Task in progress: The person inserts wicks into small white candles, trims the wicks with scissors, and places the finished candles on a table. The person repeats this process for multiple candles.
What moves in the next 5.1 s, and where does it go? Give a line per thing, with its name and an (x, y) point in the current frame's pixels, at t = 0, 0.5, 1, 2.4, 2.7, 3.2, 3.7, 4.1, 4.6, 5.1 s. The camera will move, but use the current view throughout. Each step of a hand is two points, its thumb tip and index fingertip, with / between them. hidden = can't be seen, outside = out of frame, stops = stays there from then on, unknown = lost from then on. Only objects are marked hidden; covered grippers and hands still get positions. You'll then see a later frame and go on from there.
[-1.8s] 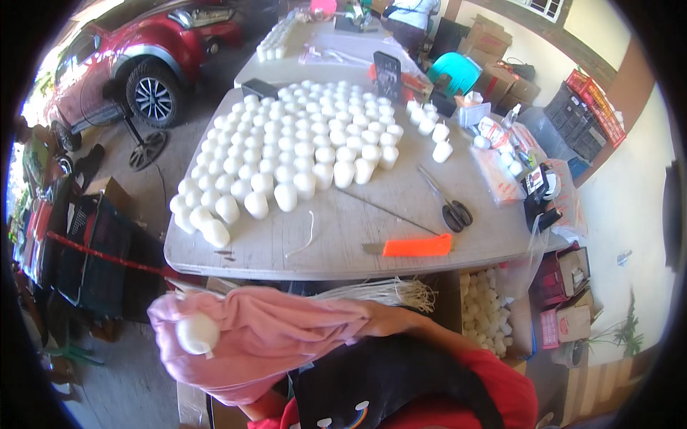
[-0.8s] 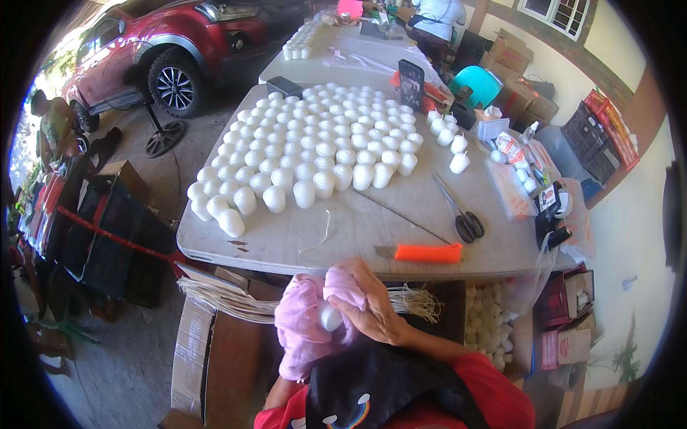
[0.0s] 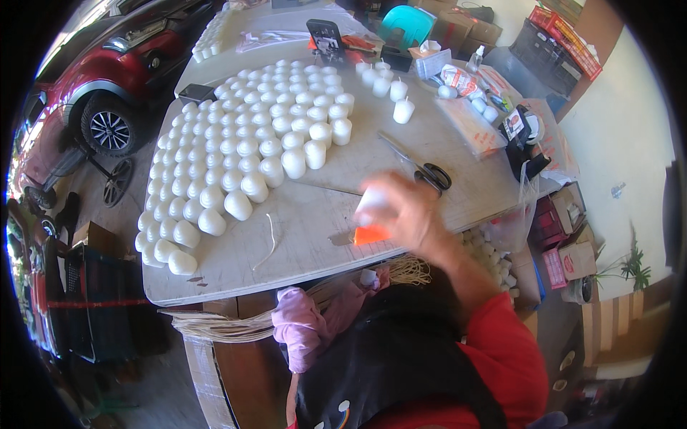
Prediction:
pink cloth: (306, 325) (306, 326) (310, 326) (321, 315) (305, 325) (306, 317) (262, 319) stops
small white candle: (404, 110) (404, 110) (414, 101) (393, 93) stops
short white wick: (272, 245) (272, 245) (272, 245) (272, 245) (266, 235) (263, 231) (275, 275) (297, 281) (293, 289) (288, 287)
left hand: (317, 303)/(305, 302) (311, 305)/(302, 305) (304, 300)/(304, 307) (354, 292)/(351, 283) (320, 324)/(316, 306) (326, 353)/(327, 334) (342, 340)/(340, 322) (295, 293)/(288, 281) (288, 299)/(290, 290) (289, 302)/(298, 294)
right hand: (363, 214)/(370, 190) (403, 122)/(412, 100) (419, 109)/(422, 89) (302, 209)/(292, 206) (278, 219)/(274, 216) (291, 230)/(289, 233) (307, 260)/(306, 261) (317, 254)/(309, 256) (321, 272)/(311, 264) (312, 267)/(311, 266)

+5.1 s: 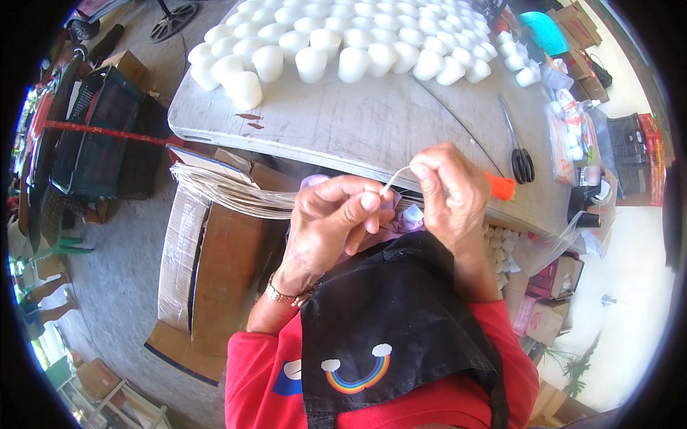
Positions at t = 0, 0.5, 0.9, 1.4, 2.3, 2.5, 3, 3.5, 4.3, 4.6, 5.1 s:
small white candle: (245, 90) (245, 90) (245, 90) (245, 90) (245, 90) (245, 90) (245, 90) (245, 90) (245, 90) (246, 88) (327, 157)
short white wick: (397, 174) (389, 175) (382, 176) (384, 180) (387, 187) (393, 194) (386, 194) (382, 184) (385, 209) (391, 215) (382, 196)
left hand: (374, 193)/(385, 189) (392, 197)/(389, 186) (379, 188)/(377, 184) (376, 182)/(376, 176) (382, 193)/(385, 193) (382, 197)/(384, 194) (371, 190)/(370, 188) (352, 174)/(352, 170) (287, 160)/(279, 163) (263, 88)/(232, 74) (287, 151)/(334, 129)
right hand: (414, 169)/(417, 167) (398, 187)/(406, 183) (395, 183)/(395, 174) (397, 179)/(389, 167) (393, 187)/(400, 183) (399, 192)/(408, 188) (400, 205)/(412, 204) (433, 187)/(433, 173) (405, 198)/(405, 195) (415, 202)/(412, 201) (421, 182)/(409, 173)

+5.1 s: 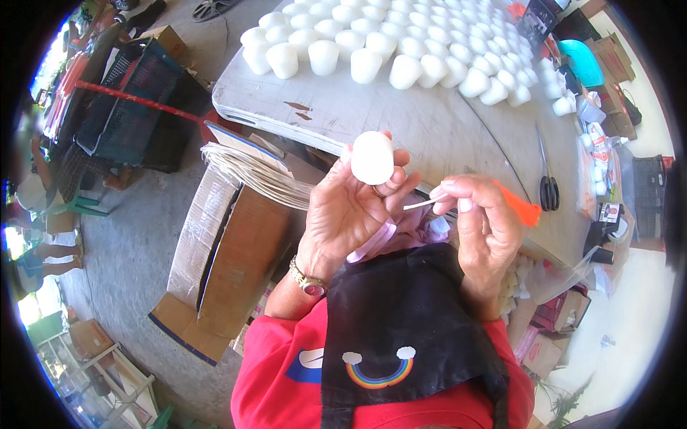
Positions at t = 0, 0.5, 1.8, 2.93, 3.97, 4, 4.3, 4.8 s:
small white candle: (372, 158) (370, 113) (366, 104) stops
small white candle: (258, 58) (258, 58) (376, 164) (388, 168) (390, 178) (388, 176) (396, 174) (395, 224)
short white wick: (423, 203) (437, 183) (409, 181) hidden hidden hidden (366, 158) hidden
left hand: (334, 146)/(382, 132) (385, 126)/(367, 89) (338, 146)/(380, 139) (373, 172)/(376, 134) (392, 186)/(366, 136) (391, 186)/(364, 136) (404, 187)/(370, 130) (393, 196)/(418, 169)
right hand: (460, 195)/(451, 185) (465, 181)/(461, 177) (430, 193)/(425, 180) (416, 183)/(421, 178) (418, 193)/(423, 183) stops

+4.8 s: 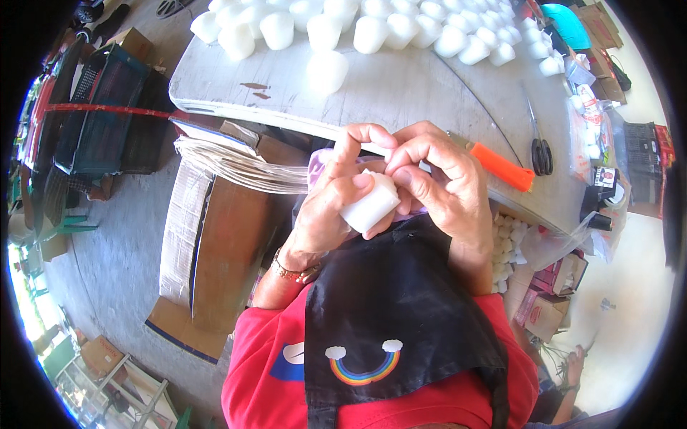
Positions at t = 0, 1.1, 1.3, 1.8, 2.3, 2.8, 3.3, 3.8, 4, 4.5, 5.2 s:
small white candle: (370, 203) (318, 180) (340, 177) (381, 215) (396, 205) (387, 202) (379, 206) (385, 196) (377, 188) (385, 192) (384, 189)
black-handled scissors: (538, 138) (538, 138) (536, 124) (566, 151) (550, 190) (573, 249) (467, 206) (450, 208) (573, 248) (495, 208) (509, 230)
left hand: (364, 172)/(392, 138) (300, 190)/(338, 145) (360, 194)/(351, 143) (405, 220)/(408, 187) (413, 213)/(405, 200) (399, 210)/(390, 203) (400, 209)/(386, 198) (396, 197)/(387, 185) (399, 199)/(387, 190) (396, 193)/(388, 182) (398, 190)/(386, 181)
right hand: (398, 165)/(401, 158) (466, 131)/(468, 118) (537, 129)/(544, 119) (575, 135)/(575, 131) (552, 176)/(535, 157) (529, 241)/(505, 215) (495, 208)/(474, 177) (462, 211)/(440, 193) (522, 230)/(474, 198) (485, 206)/(466, 182) (442, 189)/(433, 167)

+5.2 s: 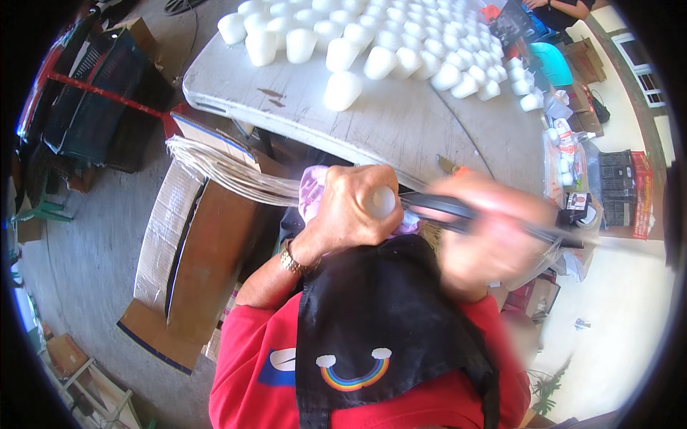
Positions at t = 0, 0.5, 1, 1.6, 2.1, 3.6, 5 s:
small white candle: (379, 202) (365, 195) (358, 207) (350, 220) (392, 209) (367, 194) hidden
black-handled scissors: (499, 223) (418, 172) (412, 178) (439, 179) (553, 223) (520, 227) (399, 238)
left hand: (392, 203)/(382, 195) (365, 209)/(367, 172) (344, 225)/(350, 201) (352, 231)/(355, 201) (407, 210)/(398, 197) (389, 196)/(379, 187) (331, 205)/(330, 184)
right hand: (445, 191)/(438, 174) (411, 179)/(399, 185) (402, 188)/(395, 186) (429, 185)/(423, 184) (518, 201)/(528, 171) (486, 225)/(480, 202) (413, 270)/(374, 244)

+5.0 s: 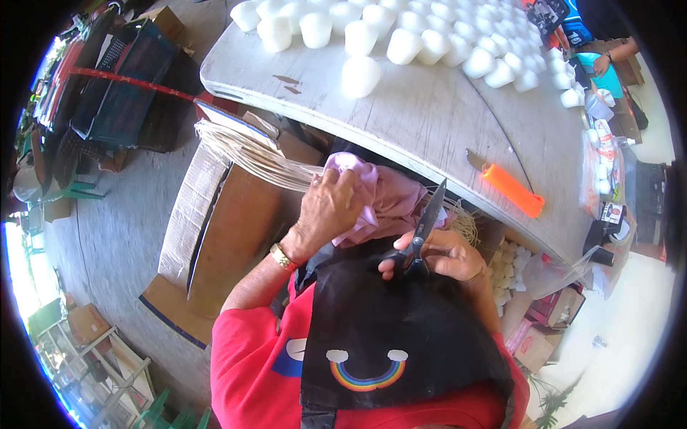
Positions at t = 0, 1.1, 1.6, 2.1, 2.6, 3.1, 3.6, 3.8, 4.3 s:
small white candle: hidden (334, 192) (345, 195) (401, 185) (499, 160) (569, 133) (579, 114) stops
short white wick: hidden (361, 170) (371, 174) (397, 158) hidden hidden hidden hidden hidden
black-handled scissors: (420, 236) (403, 221) (400, 217) (514, 200) (546, 141) stops
left hand: (357, 194)/(356, 172) (303, 168)/(384, 150) (321, 171)/(388, 166) (400, 188)/(403, 128) (470, 172)/(504, 109) (554, 233)/(586, 188) (587, 397)/(611, 377) (567, 411)/(597, 386) (554, 272)/(541, 187)
right hand: (430, 272)/(393, 240) (405, 266)/(401, 218) (399, 256)/(397, 215) (521, 214)/(524, 193) (504, 172)/(519, 146) (565, 127)/(574, 119) (573, 150)/(582, 136) (580, 164)/(585, 151) (533, 219)/(559, 221)

